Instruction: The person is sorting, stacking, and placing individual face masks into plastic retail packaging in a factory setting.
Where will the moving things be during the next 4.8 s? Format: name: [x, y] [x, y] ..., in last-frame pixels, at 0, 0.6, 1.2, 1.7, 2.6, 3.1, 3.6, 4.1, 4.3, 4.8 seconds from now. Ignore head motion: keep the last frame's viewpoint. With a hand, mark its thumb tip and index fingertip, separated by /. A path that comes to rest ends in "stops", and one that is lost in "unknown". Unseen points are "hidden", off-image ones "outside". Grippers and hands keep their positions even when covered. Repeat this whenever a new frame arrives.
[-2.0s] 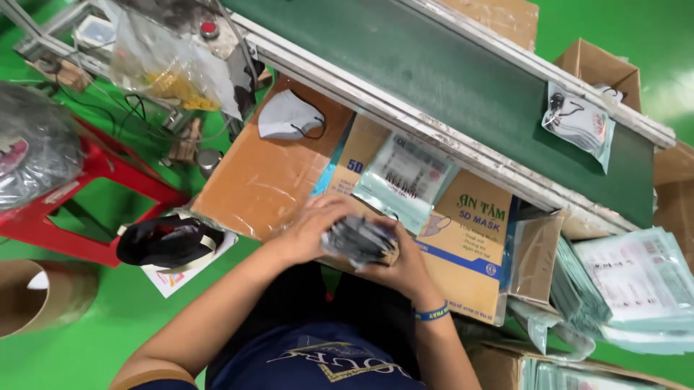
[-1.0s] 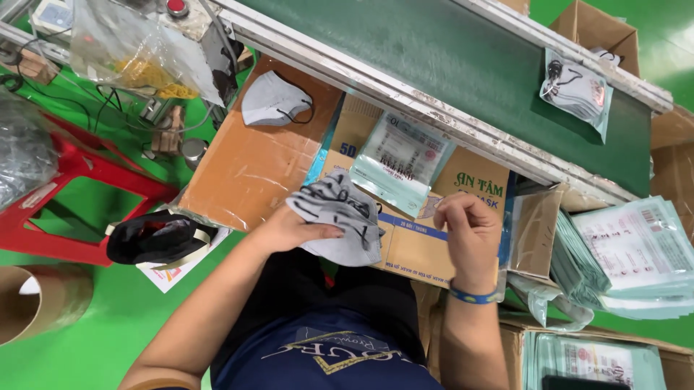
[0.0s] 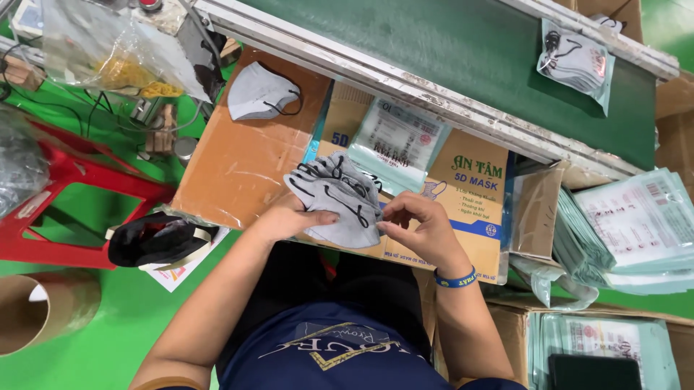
stack of grey face masks: [338, 203] [351, 214] [363, 201] [358, 224] [337, 215] [369, 223] [343, 178] [379, 191] [387, 269] [381, 275]
teal plastic mask pouch: [399, 144] [399, 144] [399, 144] [399, 144] [399, 144] [401, 139] [388, 178] [366, 198] [375, 267] [380, 269]
left hand: [333, 223]/[342, 205] [344, 245]/[341, 176] [357, 201]/[346, 189] [350, 212]/[345, 159] [338, 211]/[350, 170] [370, 229]/[376, 211] [341, 176]/[338, 161] [338, 210]/[360, 205] [375, 266]/[386, 253] [368, 250]/[360, 244]
right hand: [381, 228]/[386, 218] [343, 237]/[358, 196] [379, 211]/[368, 198] [371, 233]/[367, 211] [383, 178]/[385, 176] [384, 162]/[381, 152] [374, 168]/[373, 149] [337, 248]/[334, 236] [368, 252]/[366, 216] [392, 248]/[386, 241]

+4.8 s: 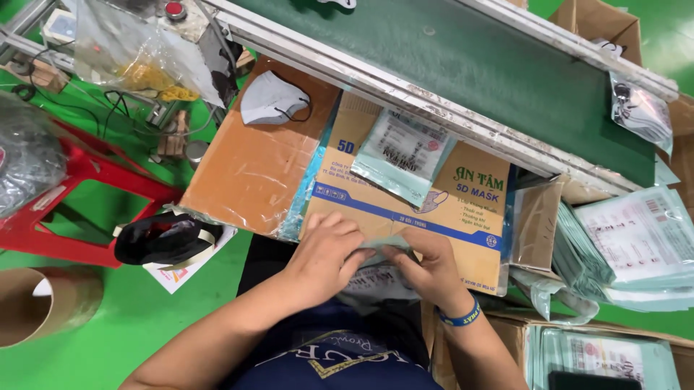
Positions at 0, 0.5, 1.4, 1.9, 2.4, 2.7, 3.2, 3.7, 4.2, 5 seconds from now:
stack of grey face masks: [380, 284] [557, 144] [573, 122] stops
teal plastic mask pouch: [380, 276] [569, 128] [585, 123] stops
stack of grey face masks: outside outside [405, 18] [357, 192] [340, 212] [339, 235] [364, 228] [303, 194] [368, 239] [337, 220]
teal plastic mask pouch: [403, 154] [403, 154] [403, 154] [403, 154] [403, 154] [403, 154] [403, 154] [403, 154] [399, 156] [399, 184]
left hand: [369, 257]/[361, 250] [361, 160]/[358, 130] [379, 81]/[381, 19] [342, 212]/[346, 192] [326, 237]/[324, 185] [326, 245]/[334, 206] [338, 248]/[347, 204] [289, 200]/[289, 191] [370, 240]/[380, 208] [325, 223]/[338, 204]
right hand: [392, 256]/[386, 249] [643, 126]/[647, 120] [350, 128]/[400, 71] [352, 209]/[356, 184] [342, 222]/[347, 198] [337, 248]/[336, 211] [355, 265]/[357, 233] [400, 190]/[399, 177] [405, 176]/[409, 172] [382, 193]/[372, 188]

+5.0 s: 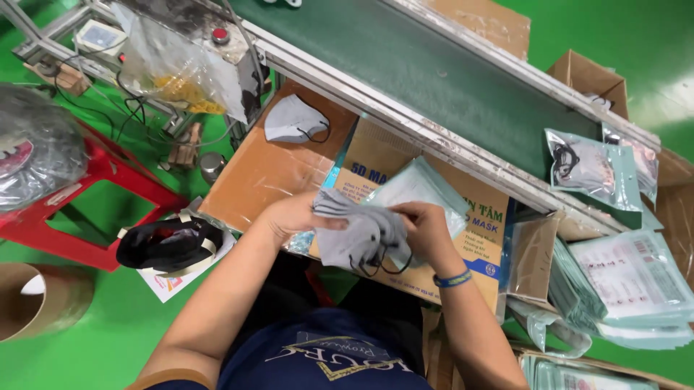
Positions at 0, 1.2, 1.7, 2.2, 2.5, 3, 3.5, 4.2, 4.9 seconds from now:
stack of grey face masks: [361, 233] hidden hidden hidden [557, 182] [588, 148] stops
teal plastic mask pouch: [418, 206] hidden hidden [430, 262] [566, 172] [595, 150] stops
stack of grey face masks: outside outside outside outside outside [337, 19] [411, 137] [315, 211] [367, 218]

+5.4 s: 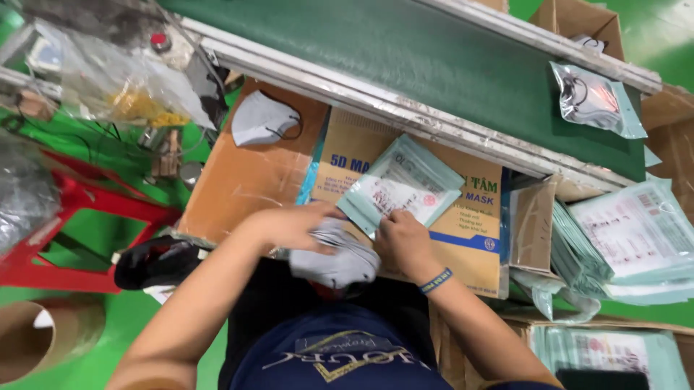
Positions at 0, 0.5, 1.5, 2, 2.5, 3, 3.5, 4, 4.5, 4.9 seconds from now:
stack of grey face masks: [336, 255] [359, 278] [376, 213] [377, 293] [381, 295] [406, 300] [564, 129] [574, 111] [584, 117] [584, 117]
teal plastic mask pouch: [401, 187] [404, 186] [379, 214] [378, 285] [378, 290] [387, 287] [570, 116] [579, 106] [591, 114] [591, 114]
stack of grey face masks: hidden hidden hidden hidden hidden outside outside outside [366, 61] [315, 183]
left hand: [330, 256]/[343, 219] [361, 276]/[368, 244] [359, 232]/[371, 224] [362, 272]/[358, 261] [353, 281]/[345, 270] [313, 284]/[310, 273] [331, 184]/[321, 190] [285, 22]/[295, 3] [369, 114]/[352, 68] [319, 221]/[315, 159]
right hand: [379, 232]/[384, 231] [396, 214]/[391, 201] [349, 262]/[341, 227] [381, 267]/[383, 265] [396, 266]/[393, 265] [408, 264]/[398, 258] [638, 99]/[629, 107] [532, 150]/[529, 145] [347, 143]/[382, 87] [333, 211]/[330, 189]

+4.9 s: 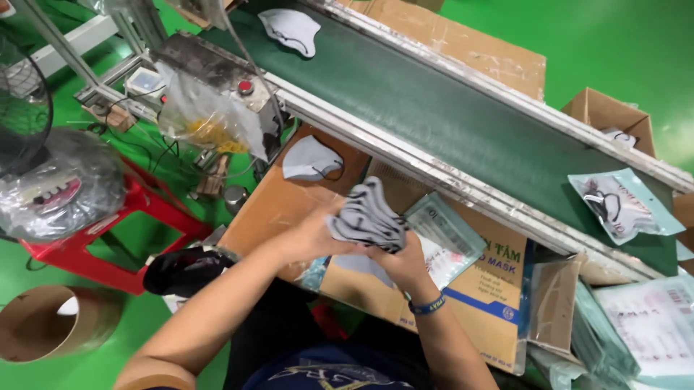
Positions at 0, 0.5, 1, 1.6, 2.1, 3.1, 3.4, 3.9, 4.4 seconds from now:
stack of grey face masks: [367, 220] [352, 258] [349, 252] [359, 263] [385, 311] [400, 249] [406, 281] [391, 339] [389, 342]
teal plastic mask pouch: [439, 241] [439, 241] [439, 241] [439, 241] [439, 241] [431, 268] [398, 283] [389, 327] [388, 335]
left hand: [356, 258]/[362, 202] [343, 285]/[349, 230] [337, 271]/[343, 241] [347, 298]/[354, 251] [380, 313]/[400, 282] [382, 260]/[387, 252] [384, 288]/[396, 278] [382, 321]/[387, 285] [378, 326]/[375, 306]
right hand: [368, 252]/[369, 232] [351, 278]/[364, 246] [369, 281]/[374, 231] [346, 293]/[349, 275] [411, 281]/[414, 279] [384, 268]/[402, 236] [356, 320]/[351, 298] [401, 317]/[398, 306] [406, 327]/[396, 317]

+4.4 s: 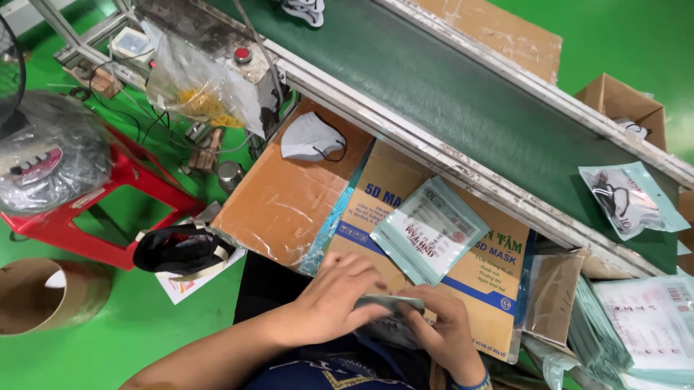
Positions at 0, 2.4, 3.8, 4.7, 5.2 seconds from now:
stack of grey face masks: [388, 325] [629, 205] stops
teal plastic mask pouch: [388, 319] [628, 201] stops
stack of grey face masks: [304, 10] [419, 29] [366, 238] [361, 231] [361, 224]
left hand: [381, 312]/[379, 291] [391, 56]/[396, 34] [346, 270]/[359, 212] [341, 257]/[346, 243] [338, 252]/[346, 234]

